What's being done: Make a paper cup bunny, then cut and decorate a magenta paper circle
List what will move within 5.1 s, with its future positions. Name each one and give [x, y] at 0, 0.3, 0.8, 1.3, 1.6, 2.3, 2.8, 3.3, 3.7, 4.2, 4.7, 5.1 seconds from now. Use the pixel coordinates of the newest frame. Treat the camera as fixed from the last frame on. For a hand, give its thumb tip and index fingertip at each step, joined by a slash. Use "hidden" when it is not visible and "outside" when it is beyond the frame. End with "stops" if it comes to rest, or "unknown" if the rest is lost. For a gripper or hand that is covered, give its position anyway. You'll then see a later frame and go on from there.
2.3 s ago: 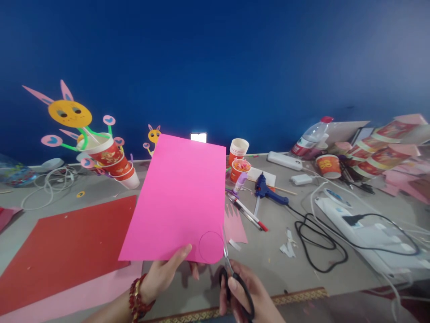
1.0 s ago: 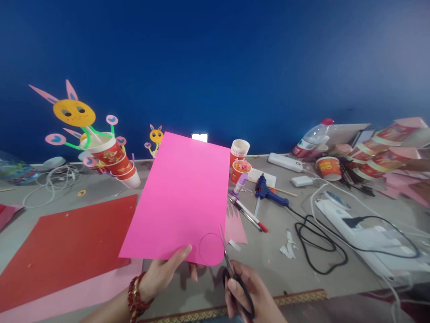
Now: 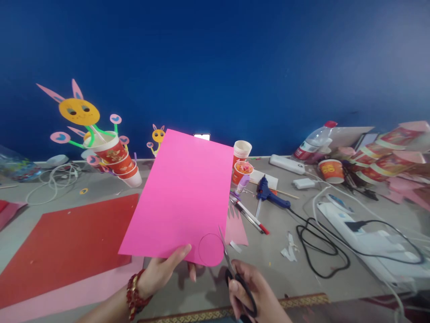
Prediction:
magenta paper sheet: [185, 198] [185, 197] [185, 196] [186, 196] [186, 196] [189, 196] [191, 196] [192, 197] [193, 198] [196, 197] [198, 198] [200, 201]
left hand: [191, 242]/[198, 271] [190, 241]/[197, 271] [188, 240]/[194, 273] [188, 241]/[193, 274] [188, 241]/[192, 276] [187, 241]/[193, 273] [186, 243]/[189, 277] [186, 242]/[188, 276] [186, 242]/[188, 277] [184, 242]/[187, 274] [183, 244]/[183, 275] [185, 247]/[186, 277]
right hand: [229, 280]/[232, 287] [230, 280]/[236, 285] [231, 280]/[243, 280] [231, 279]/[245, 280] [231, 279]/[246, 280] [231, 281]/[249, 279] [229, 285]/[249, 279] [231, 284]/[251, 278] [232, 287]/[252, 277] [234, 288]/[253, 278] [235, 292]/[254, 281] [231, 296]/[249, 283]

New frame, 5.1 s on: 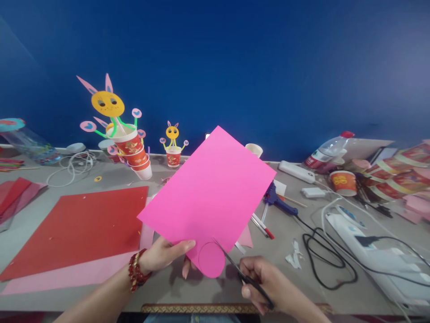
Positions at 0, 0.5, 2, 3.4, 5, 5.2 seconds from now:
magenta paper sheet: [210, 198] [211, 199] [216, 200] [220, 206] [220, 218] [220, 218]
left hand: [195, 240]/[194, 268] [194, 242]/[195, 265] [193, 243]/[193, 265] [193, 242]/[192, 256] [194, 247]/[196, 254] [194, 247]/[198, 250]

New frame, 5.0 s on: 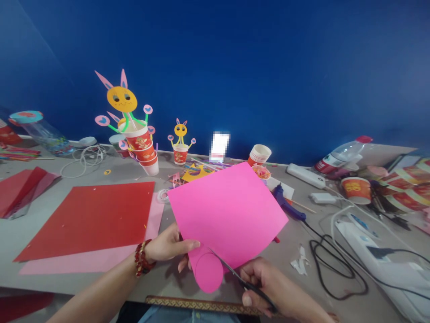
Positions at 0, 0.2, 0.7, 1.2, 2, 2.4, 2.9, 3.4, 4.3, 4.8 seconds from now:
magenta paper sheet: [226, 217] [227, 217] [227, 218] [226, 217] [227, 214] [242, 232] [224, 216] [215, 217] [210, 219] [206, 225]
black-handled scissors: hidden [243, 283] [242, 281] [240, 279] [235, 281] [223, 296] [217, 280] [202, 278] [204, 276] [206, 284]
left hand: [199, 244]/[201, 251] [199, 244]/[203, 247] [199, 242]/[203, 244] [198, 241]/[200, 245] [187, 223]/[192, 224] [194, 222]/[200, 223] [185, 211]/[191, 205] [169, 218]/[177, 210] [179, 240]/[183, 247] [173, 245]/[175, 243]

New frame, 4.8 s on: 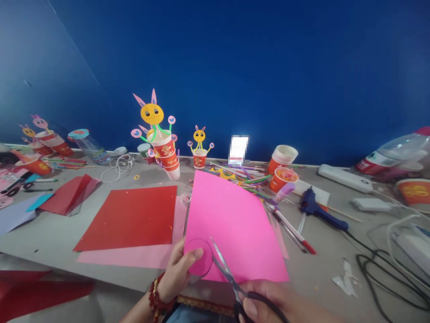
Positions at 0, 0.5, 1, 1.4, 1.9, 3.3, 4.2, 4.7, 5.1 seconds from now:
magenta paper sheet: [231, 230] [242, 239] [235, 232] [238, 234] [239, 232] [241, 224] stops
black-handled scissors: [237, 289] [239, 286] [241, 283] [235, 282] [231, 279] [228, 271] [228, 271] [228, 273] [230, 275]
left hand: [200, 247]/[201, 245] [209, 250]/[206, 256] [206, 251]/[207, 252] [204, 250]/[207, 250] [208, 253]/[211, 252] [205, 248]/[209, 259] [204, 248]/[210, 258] [204, 249]/[208, 261] [205, 250]/[208, 262]

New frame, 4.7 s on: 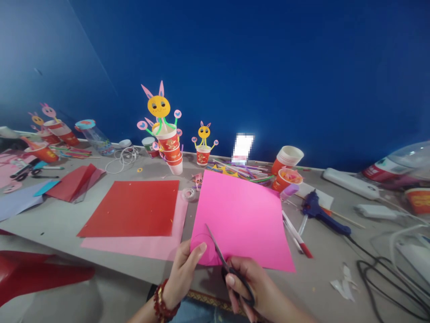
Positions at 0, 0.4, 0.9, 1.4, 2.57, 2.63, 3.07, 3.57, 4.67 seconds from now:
magenta paper sheet: [241, 220] [242, 220] [243, 220] [237, 217] [236, 216] [236, 216] [234, 216] [250, 223] [273, 229]
black-handled scissors: [226, 267] [228, 270] [228, 270] [227, 266] [227, 263] [227, 263] [226, 269] [227, 275] [245, 285]
left hand: [204, 243]/[207, 255] [204, 244]/[207, 256] [204, 245]/[207, 257] [202, 244]/[206, 253] [202, 243]/[208, 250] [202, 243]/[208, 248] [199, 242]/[202, 237] [201, 243]/[206, 240] [216, 248]/[220, 253]
right hand: [224, 273]/[228, 284] [225, 276]/[228, 285] [224, 279]/[230, 287] [220, 275]/[233, 286] [222, 272]/[233, 280] [221, 273]/[233, 280] [217, 283]/[232, 282] [220, 286]/[232, 292] [239, 295]/[247, 303]

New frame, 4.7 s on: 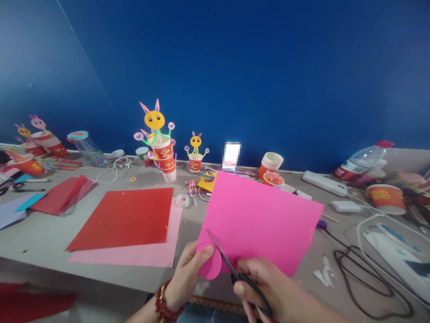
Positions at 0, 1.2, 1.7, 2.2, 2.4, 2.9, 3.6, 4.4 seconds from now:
magenta paper sheet: [259, 224] [246, 222] [243, 221] [251, 238] [254, 245] [254, 246] [250, 242] [249, 242]
black-handled scissors: [236, 275] [238, 265] [237, 259] [235, 268] [230, 258] [226, 249] stops
right hand: [230, 282]/[239, 294] [228, 275]/[246, 283] [229, 274]/[246, 277] [227, 255]/[233, 302] [230, 246]/[230, 285] [225, 249]/[227, 269] [223, 254]/[230, 266] [224, 250]/[230, 266]

